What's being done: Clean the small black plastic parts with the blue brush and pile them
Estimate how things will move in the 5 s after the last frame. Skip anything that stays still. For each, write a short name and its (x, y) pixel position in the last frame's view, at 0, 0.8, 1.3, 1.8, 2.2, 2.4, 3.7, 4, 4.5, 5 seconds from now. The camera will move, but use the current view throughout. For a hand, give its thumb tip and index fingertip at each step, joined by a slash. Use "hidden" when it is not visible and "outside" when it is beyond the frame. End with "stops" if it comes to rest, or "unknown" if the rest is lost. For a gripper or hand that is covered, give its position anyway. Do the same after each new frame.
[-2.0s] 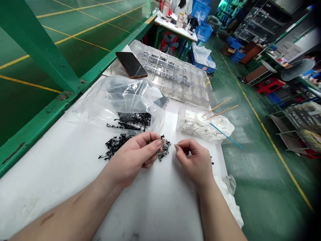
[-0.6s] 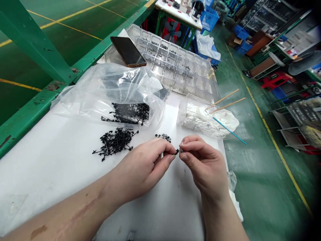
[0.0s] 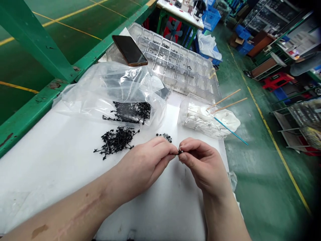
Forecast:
small black plastic stem: hidden hidden hidden (167, 151) (166, 152) (167, 154) (177, 153) (177, 150) (175, 148) (170, 145)
left hand: (171, 154)/(178, 158) (168, 142)/(166, 143) (169, 143)/(172, 141) (170, 141)/(176, 142) (168, 139)/(174, 139) (169, 141)/(176, 141) (178, 154)/(176, 154) (176, 154)/(175, 157) (177, 150)/(172, 157) (174, 143)/(167, 150)
right hand: (178, 154)/(183, 150) (187, 151)/(191, 152) (217, 139)/(218, 139) (171, 156)/(171, 152) (173, 156)/(169, 151) (174, 156)/(171, 155) (174, 157)/(176, 158) (173, 157)/(179, 160) (170, 160)/(174, 162) (251, 141)/(251, 147)

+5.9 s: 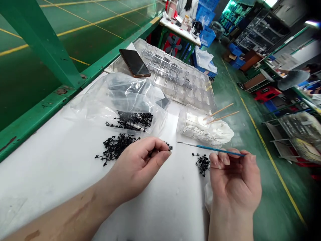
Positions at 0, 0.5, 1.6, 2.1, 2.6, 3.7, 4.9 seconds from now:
thin blue brush: (213, 149) (212, 152) (209, 153) (228, 136) (225, 139) stops
small black plastic stem: (170, 149) (171, 149) (173, 152) (169, 150) (166, 147) (174, 154) (175, 161)
tiny metal ring: hidden hidden hidden hidden hidden (181, 154) (178, 161)
left hand: (168, 150)/(166, 156) (168, 152)/(167, 158) (168, 155)/(168, 160) (165, 152)/(166, 156) (166, 148)/(163, 151) (171, 156)/(170, 162) (171, 162)/(172, 169)
right hand: (251, 154)/(244, 155) (249, 156)/(241, 157) (246, 154)/(238, 157) (256, 149)/(251, 154) (252, 149)/(254, 149) (183, 157)/(182, 153) (176, 165)/(178, 160)

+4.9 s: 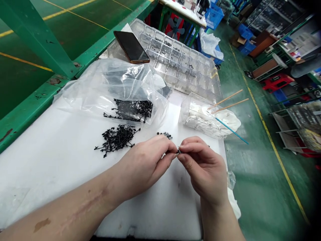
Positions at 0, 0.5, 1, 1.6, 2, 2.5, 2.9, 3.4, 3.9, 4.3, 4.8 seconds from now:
thin blue brush: (230, 129) (230, 129) (230, 129) (230, 129) (230, 129) (230, 129) (230, 129) (230, 127) (230, 130) (216, 144) (212, 143)
small black plastic stem: (177, 152) (178, 156) (181, 160) (178, 153) (177, 156) (177, 154) (175, 150) (174, 148) (170, 138) stops
left hand: (172, 153)/(173, 160) (170, 153)/(174, 157) (178, 159)/(175, 160) (182, 159)/(175, 159) (176, 160)/(174, 164) (176, 157)/(174, 163) (174, 153)/(169, 159) (174, 151)/(167, 157) (169, 143)/(165, 148) (169, 145)/(165, 151) (169, 146)/(165, 152)
right hand: (178, 155)/(180, 150) (176, 160)/(180, 159) (188, 168)/(196, 167) (169, 160)/(171, 163) (172, 164)/(176, 170) (171, 162)/(178, 169) (208, 154)/(209, 142) (251, 136)/(245, 141) (267, 142)/(257, 141) (256, 147)/(247, 147) (252, 145)/(244, 146)

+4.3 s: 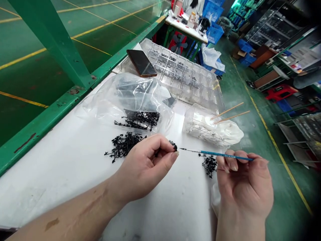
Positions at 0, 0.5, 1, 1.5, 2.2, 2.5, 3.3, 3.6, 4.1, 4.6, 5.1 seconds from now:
thin blue brush: (220, 155) (216, 153) (216, 155) (216, 153) (237, 138) (233, 140) stops
small black plastic stem: (175, 149) (176, 149) (176, 149) (176, 150) (176, 151) (171, 146) (177, 151) (179, 154) (182, 160) (181, 160) (190, 160)
tiny metal ring: hidden hidden hidden hidden hidden hidden (181, 148) (198, 157) (185, 160) hidden hidden
left hand: (175, 153)/(171, 159) (175, 154)/(172, 161) (175, 154)/(172, 159) (175, 154)/(171, 161) (173, 150)/(168, 157) (172, 148)/(167, 154) (177, 156)/(173, 162) (178, 158)/(174, 164) (178, 165)/(177, 170) (176, 160)/(179, 166) (174, 153)/(177, 152)
right hand: (258, 159)/(250, 159) (254, 157)/(247, 157) (255, 158)/(247, 158) (253, 155)/(246, 156) (266, 149)/(258, 152) (260, 150)/(267, 150) (182, 150)/(181, 151) (198, 157)/(197, 154) (185, 162)/(186, 159) (181, 163)/(180, 159) (197, 164)/(198, 163)

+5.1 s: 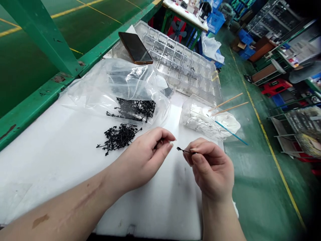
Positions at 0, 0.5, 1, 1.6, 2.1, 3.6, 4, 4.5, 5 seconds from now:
small black plastic stem: hidden hidden (175, 156) (183, 156) (183, 159) (175, 138) (175, 139) (175, 140) (173, 137)
left hand: (170, 144)/(173, 143) (174, 150)/(173, 150) (173, 155)/(181, 142) (178, 158)/(181, 157) (179, 159)/(181, 164) (171, 140)/(171, 146) (172, 141)/(170, 149) (173, 141)/(170, 150) (171, 139)/(169, 147)
right hand: (193, 154)/(194, 154) (208, 142)/(207, 140) (180, 161)/(175, 155) (186, 159)/(185, 155) (183, 162)/(184, 157) (262, 143)/(260, 144) (254, 138)/(254, 139) (255, 138)/(255, 139) (268, 142)/(255, 144)

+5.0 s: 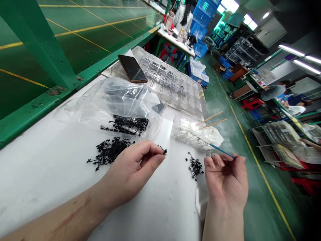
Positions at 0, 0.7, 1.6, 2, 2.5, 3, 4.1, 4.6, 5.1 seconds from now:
thin blue brush: (217, 148) (200, 156) (199, 157) (222, 145) (215, 141) (213, 144) stops
small black plastic stem: (165, 152) (166, 153) (166, 154) (165, 154) (161, 152) (162, 145) (171, 163) (172, 166) (173, 169)
left hand: (162, 154)/(161, 161) (164, 156)/(162, 162) (164, 157)/(163, 164) (162, 156)/(162, 161) (159, 154)/(157, 154) (159, 150)/(159, 151) (165, 166)/(167, 172) (167, 168)/(170, 175) (166, 168)/(170, 171)
right hand: (243, 156)/(235, 157) (232, 157)/(223, 160) (231, 157)/(223, 160) (251, 157)/(242, 161) (234, 150)/(230, 152) (168, 161)/(165, 160) (178, 167)/(181, 164) (173, 169)/(175, 165) (170, 171)/(172, 170)

